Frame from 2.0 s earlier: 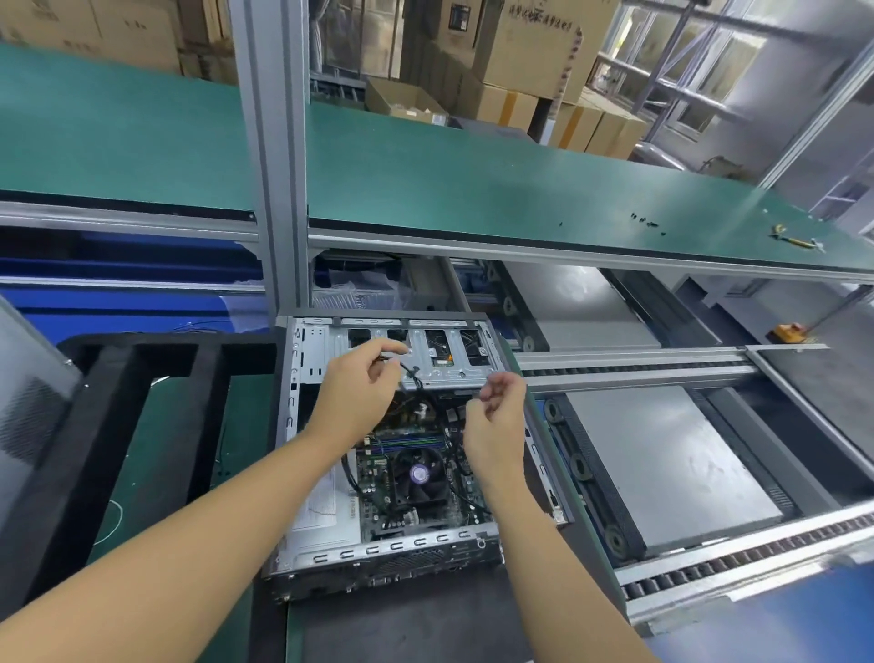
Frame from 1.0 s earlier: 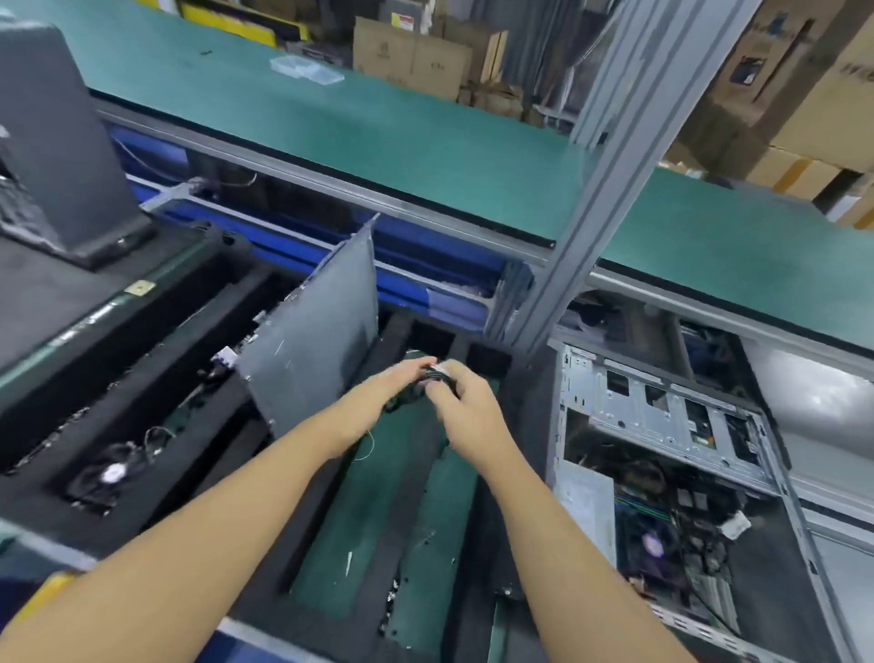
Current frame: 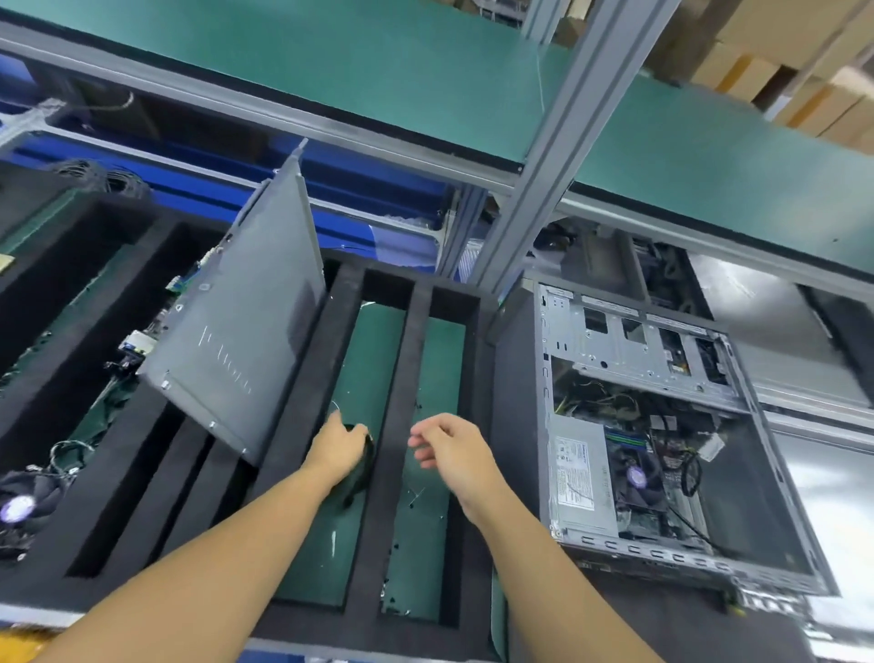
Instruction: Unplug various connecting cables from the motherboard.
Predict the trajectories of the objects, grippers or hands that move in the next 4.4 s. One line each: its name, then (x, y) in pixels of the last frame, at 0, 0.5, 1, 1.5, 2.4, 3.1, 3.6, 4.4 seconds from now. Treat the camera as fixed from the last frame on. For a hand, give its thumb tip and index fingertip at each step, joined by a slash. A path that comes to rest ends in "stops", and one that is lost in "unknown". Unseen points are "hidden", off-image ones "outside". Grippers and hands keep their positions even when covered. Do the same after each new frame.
black SATA cable: (359, 472) (359, 458) (359, 445) stops
black cable with white tag: (698, 462) (698, 462) (698, 459) (699, 456) (671, 472) (660, 454) stops
left hand: (359, 427)/(339, 413) (497, 358)/(511, 379) (671, 413)/(683, 419) (661, 444)/(655, 436) (640, 439)/(636, 432) (661, 473)/(667, 442) (670, 517)/(661, 447) (677, 518)/(660, 449)
right hand: (426, 429)/(411, 434) (534, 396)/(514, 399) (699, 431)/(687, 435) (717, 427)/(701, 434) (684, 484)/(714, 461) (692, 463)/(685, 451) (686, 464)/(678, 457) (684, 464)/(673, 464)

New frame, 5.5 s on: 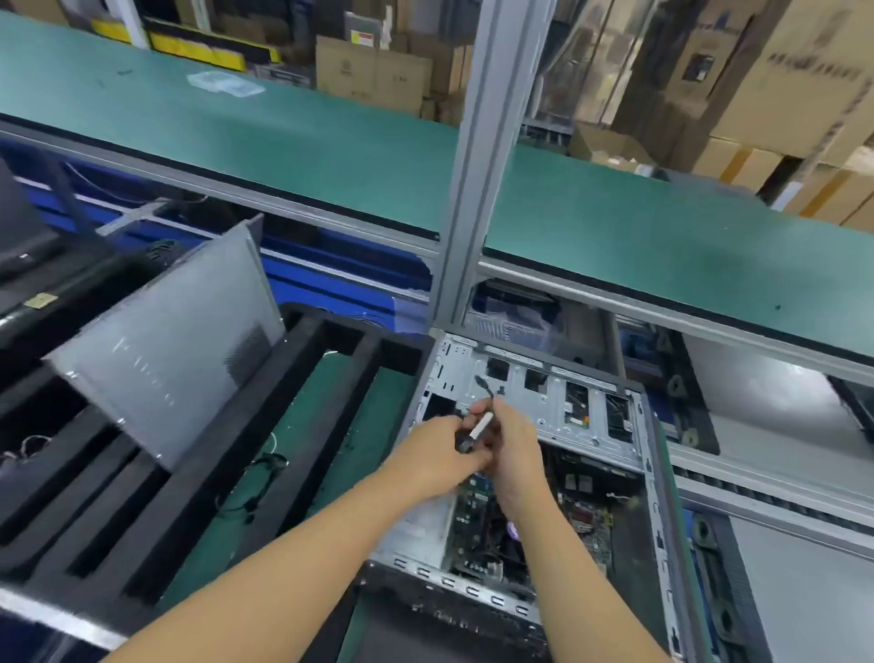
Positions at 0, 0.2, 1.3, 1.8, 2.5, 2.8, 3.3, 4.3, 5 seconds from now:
black cable with white tag: (478, 424) (375, 403) hidden hidden hidden hidden hidden hidden hidden
yellow and black power cable bundle: (505, 451) (505, 451) (505, 451) (505, 451) (527, 463) (515, 466) hidden hidden hidden
left hand: (490, 454)/(479, 455) (397, 424)/(380, 426) (277, 431)/(288, 432) (439, 434)/(461, 443) (524, 472)/(505, 446) (513, 462)/(508, 440) (512, 467)/(515, 440) stops
right hand: (487, 399)/(467, 414) (375, 386)/(369, 393) (321, 450)/(305, 439) (476, 479)/(460, 464) (564, 510)/(553, 508) stops

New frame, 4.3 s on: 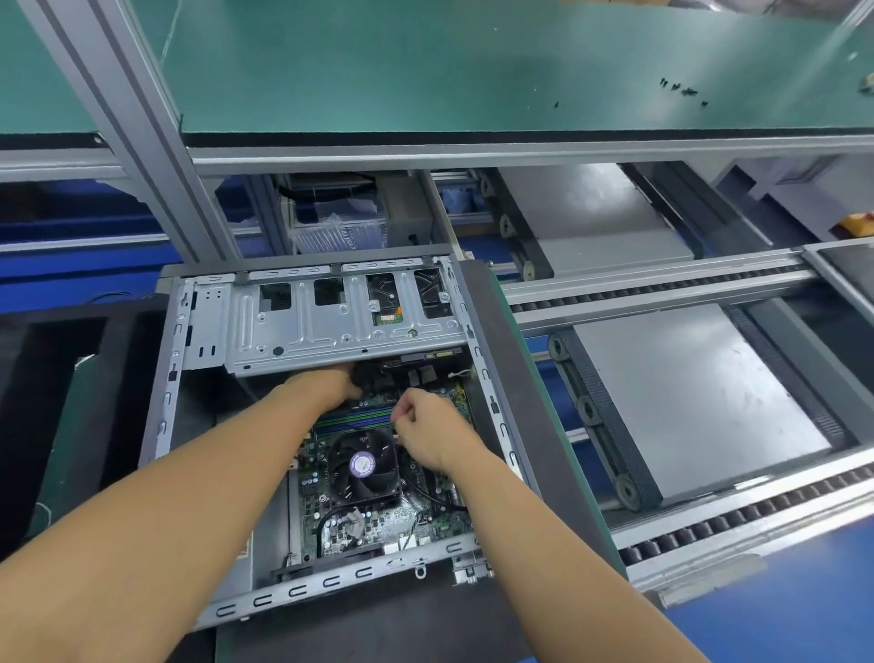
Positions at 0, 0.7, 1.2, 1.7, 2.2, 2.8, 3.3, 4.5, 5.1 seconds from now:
left hand: (357, 393)/(353, 358) (359, 390)/(347, 359) (358, 389)/(345, 357) (362, 388)/(349, 365) (367, 386)/(352, 372) (395, 381)/(378, 367) (390, 375)/(378, 367) (374, 382)/(371, 379) (370, 384)/(370, 380)

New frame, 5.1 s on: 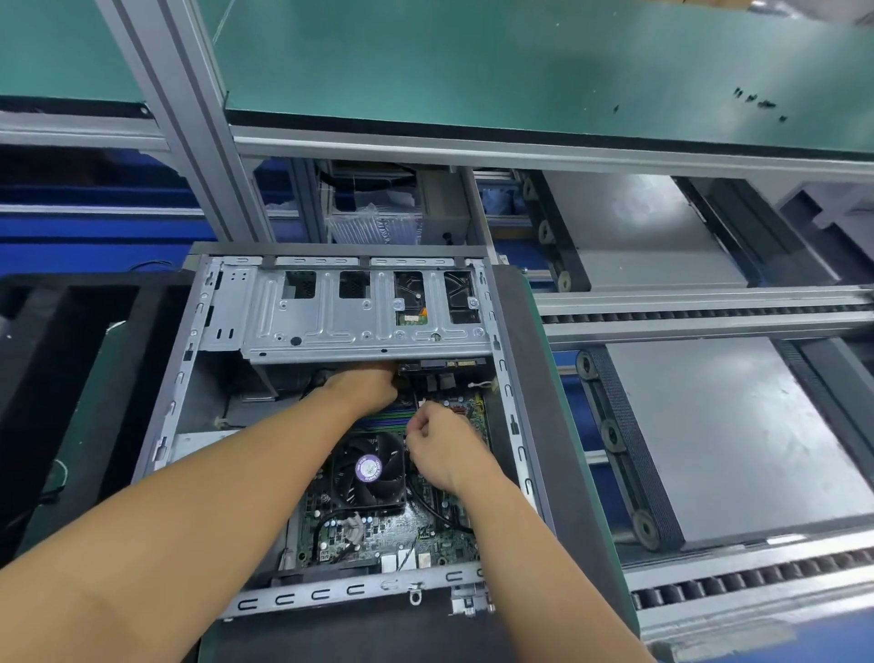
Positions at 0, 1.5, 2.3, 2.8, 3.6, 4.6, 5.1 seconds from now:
yellow and black power cable bundle: hidden (353, 389) (349, 398) (351, 418) (327, 397) (291, 387) (250, 374)
left hand: (387, 384)/(387, 379) (296, 418)/(307, 398) (297, 418)/(293, 405) (300, 404)/(303, 416) (302, 424)/(271, 422) (235, 383)/(244, 374) (269, 410)/(262, 422)
right hand: (412, 428)/(408, 430) (418, 420)/(411, 418) (395, 416)/(405, 415) (411, 407)/(419, 433) (370, 396)/(367, 409) (307, 394)/(322, 415) (291, 425)/(285, 422)

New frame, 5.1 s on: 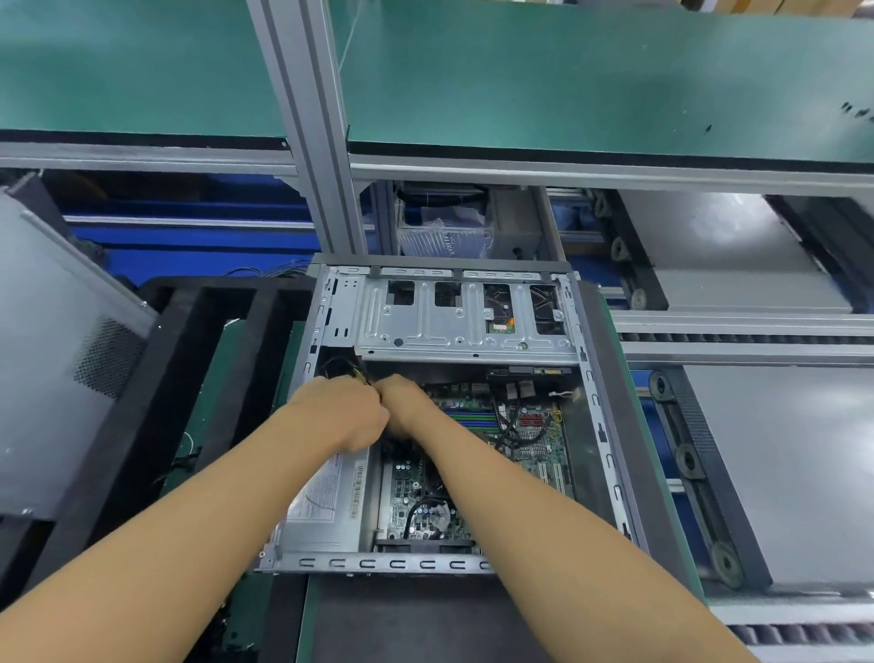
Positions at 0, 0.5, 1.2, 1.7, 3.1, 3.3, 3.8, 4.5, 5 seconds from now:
yellow and black power cable bundle: (355, 369) (401, 416) hidden hidden hidden hidden hidden hidden hidden
left hand: (374, 402)/(364, 413) (361, 403)/(356, 406) (385, 395)/(390, 394) (392, 390)/(374, 420) (355, 346)/(355, 301) (355, 347)/(354, 304) (353, 353)/(355, 307) stops
right hand: (386, 417)/(379, 415) (438, 410)/(403, 403) (508, 424)/(476, 421) (442, 400)/(424, 400) (427, 382)/(433, 397) (446, 379)/(454, 395) (455, 401)/(441, 393) (380, 441)/(388, 417) (407, 430)/(409, 426)

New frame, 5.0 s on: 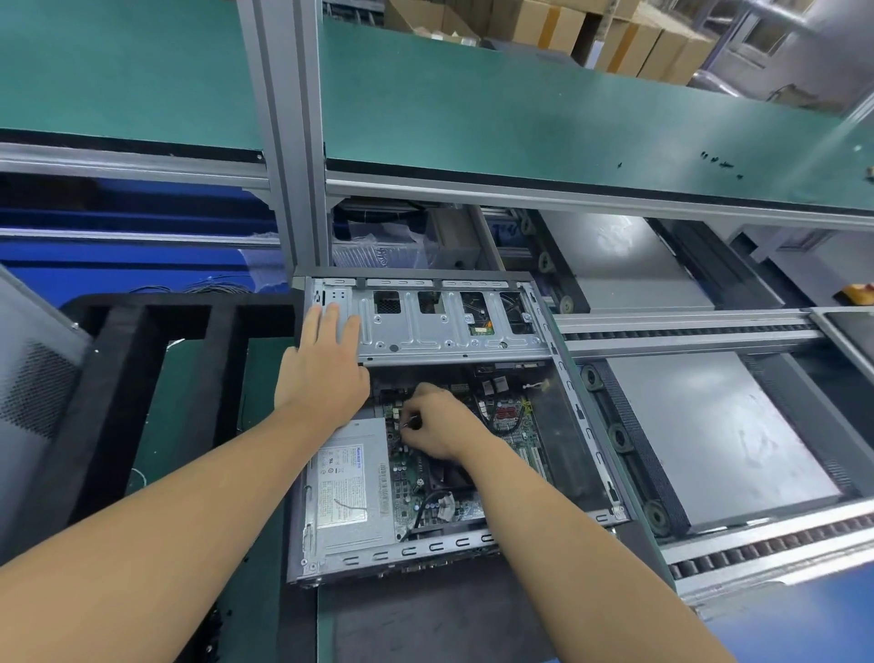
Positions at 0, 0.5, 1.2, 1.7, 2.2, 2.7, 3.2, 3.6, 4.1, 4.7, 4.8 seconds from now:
long black front-panel cable: (505, 485) (505, 485) (505, 485) (505, 485) (505, 485) (510, 485) (514, 485) (506, 444) (493, 455) stops
left hand: (351, 363)/(349, 317) (358, 359)/(355, 317) (356, 360)/(351, 317) (355, 360)/(352, 316) (355, 360)/(351, 317) (372, 365)/(378, 357) (498, 406)/(495, 418) (498, 424)/(502, 436) (499, 419)/(508, 429) (491, 439)/(494, 437) (491, 439)/(492, 438)
right hand: (405, 431)/(405, 428) (406, 429)/(402, 424) (392, 435)/(408, 428) (412, 385)/(409, 406) (458, 388)/(446, 395) (448, 445)/(441, 446) (496, 428)/(498, 430) (490, 473)/(494, 478) (508, 500)/(511, 497) (500, 500)/(506, 509) (503, 498)/(507, 506)

